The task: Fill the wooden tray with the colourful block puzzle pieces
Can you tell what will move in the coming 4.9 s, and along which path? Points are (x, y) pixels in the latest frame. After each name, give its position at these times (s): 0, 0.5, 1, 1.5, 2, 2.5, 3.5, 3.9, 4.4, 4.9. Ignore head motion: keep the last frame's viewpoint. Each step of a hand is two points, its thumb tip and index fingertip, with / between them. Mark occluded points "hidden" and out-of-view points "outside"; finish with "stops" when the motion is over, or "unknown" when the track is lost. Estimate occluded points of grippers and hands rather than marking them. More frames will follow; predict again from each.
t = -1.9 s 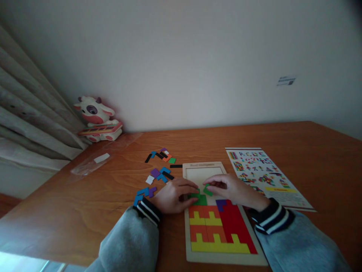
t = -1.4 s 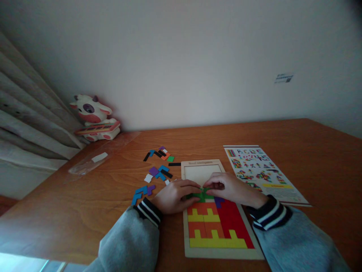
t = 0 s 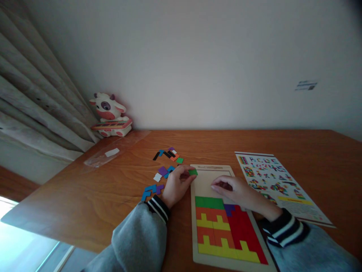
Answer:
green square block: (193, 172) (171, 159) (169, 157) (182, 161) (205, 177) (216, 166) (219, 165) (217, 167) (208, 183) (210, 177)
green square block: (180, 161) (180, 161) (179, 159) (207, 162) (211, 177) (221, 168) (225, 167) (223, 168) (216, 181) (219, 176)
black straight bar block: (184, 166) (184, 166) (184, 166) (184, 166) (184, 166) (184, 167) (207, 193) (205, 194) stops
left hand: (195, 176)/(194, 169) (174, 159)/(171, 156) (171, 157)/(169, 156) (184, 162)/(181, 159) (203, 176)/(205, 175) (184, 168)/(184, 164) (207, 200)/(210, 197) (207, 198)/(208, 199) (206, 191)/(209, 178) (203, 187)/(204, 179)
right hand: (212, 187)/(212, 189) (185, 162)/(188, 159) (178, 163)/(180, 159) (203, 166)/(203, 163) (205, 181)/(203, 182) (215, 171)/(214, 172) (219, 168)/(218, 171) (219, 169)/(219, 175) (211, 184)/(209, 187) (213, 179)/(209, 175)

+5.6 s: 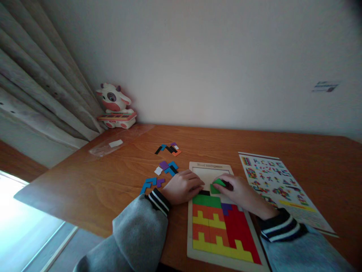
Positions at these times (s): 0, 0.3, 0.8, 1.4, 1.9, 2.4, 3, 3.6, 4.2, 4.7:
green square block: (219, 183) (219, 183) (217, 185) (220, 177) (218, 175) (213, 180) stops
black straight bar block: (173, 169) (173, 169) (173, 169) (173, 169) hidden hidden (175, 167) (188, 172) (201, 177) (203, 181)
left hand: (203, 188)/(205, 187) (203, 189)/(205, 188) (202, 189)/(204, 188) (182, 168)/(181, 166) (183, 173)/(180, 170) (182, 167)/(180, 170) (181, 170)/(177, 164) (186, 167)/(188, 166) (195, 180)/(200, 172) (198, 188)/(202, 187)
right hand: (214, 184)/(215, 188) (214, 185)/(216, 187) (212, 187)/(216, 190) (215, 179)/(216, 173) (215, 178)/(213, 174) (211, 180)/(209, 178) stops

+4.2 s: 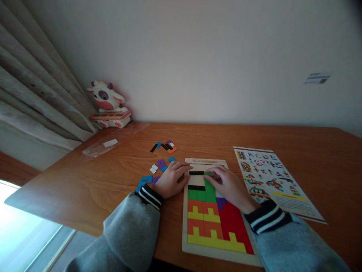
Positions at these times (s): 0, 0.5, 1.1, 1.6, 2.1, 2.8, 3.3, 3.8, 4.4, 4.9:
black straight bar block: (196, 173) (198, 177) (200, 181) (200, 184) (199, 184) (196, 184) stops
black straight bar block: (154, 148) (154, 148) (154, 148) (154, 148) (154, 148) (154, 148) (154, 149) (158, 149) (196, 180) (197, 180)
left hand: (189, 176)/(195, 168) (193, 184)/(197, 183) (196, 190)/(203, 186) (196, 190)/(201, 189) (195, 192)/(200, 191) (175, 157)/(178, 152) (153, 152)/(156, 150) (158, 152)/(158, 149) (194, 178)/(197, 178) (195, 180)/(198, 181)

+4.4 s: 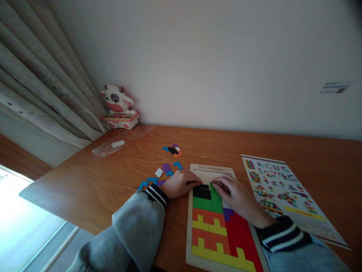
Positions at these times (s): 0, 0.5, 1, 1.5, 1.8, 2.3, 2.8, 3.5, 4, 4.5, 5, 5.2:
black straight bar block: (171, 150) (171, 150) (170, 149) (171, 159) (172, 161) (171, 161) (198, 179) (204, 183) stops
black straight bar block: (175, 150) (175, 150) (175, 150) (175, 150) (175, 150) (175, 150) (175, 150) (175, 150) (175, 150) (175, 150) (175, 156) (178, 161)
orange T-shaped block: (178, 154) (178, 154) (178, 154) (178, 154) (178, 154) (184, 155) (185, 154) (185, 154) (185, 154) (185, 154) (186, 158) (186, 157)
left hand: (201, 184)/(203, 185) (202, 187)/(204, 188) (178, 158)/(180, 152) (172, 159)/(175, 157) (177, 163)/(176, 161) (172, 162)/(177, 159) (194, 179)/(201, 180) (197, 187)/(206, 186) (196, 187)/(206, 186) (185, 162)/(188, 157) (181, 160)/(183, 159) (177, 161)/(181, 159)

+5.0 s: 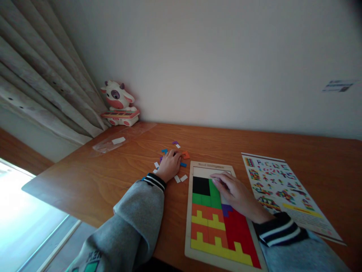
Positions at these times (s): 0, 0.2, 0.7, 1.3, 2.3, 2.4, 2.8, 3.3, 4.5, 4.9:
black straight bar block: (175, 153) (177, 158) (179, 158) (200, 172) (205, 177) (205, 176) (201, 175) stops
orange T-shaped block: (186, 155) (186, 154) (186, 154) (186, 154) (186, 154) (186, 154) (186, 157) (186, 159) (191, 161) (207, 183)
left hand: (181, 158)/(182, 156) (177, 158)/(180, 157) (176, 160)/(180, 156) (199, 173)/(200, 173) (203, 181)/(204, 180) (203, 181)/(202, 180) (187, 161)/(192, 156) (187, 162)/(189, 156) (188, 163)/(195, 158) (202, 183)/(211, 179)

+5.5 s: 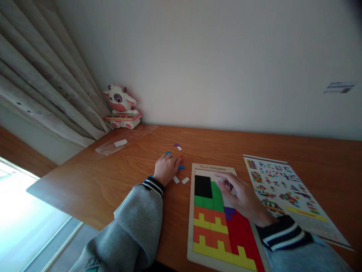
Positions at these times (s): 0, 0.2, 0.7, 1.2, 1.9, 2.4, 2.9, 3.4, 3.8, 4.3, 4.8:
blue L-shaped block: (181, 168) (181, 168) (181, 168) (181, 168) (181, 168) (181, 168) (184, 167) (201, 172) (204, 173) (199, 174) (199, 174)
left hand: (180, 160)/(176, 165) (177, 158)/(176, 157) (180, 171)/(185, 168) (167, 166)/(171, 161) (172, 164)/(172, 159) (177, 172)/(182, 167) (180, 167)/(184, 164) (200, 167)/(200, 167) (203, 181)/(208, 177) (188, 174)/(194, 170) (153, 184)/(158, 173)

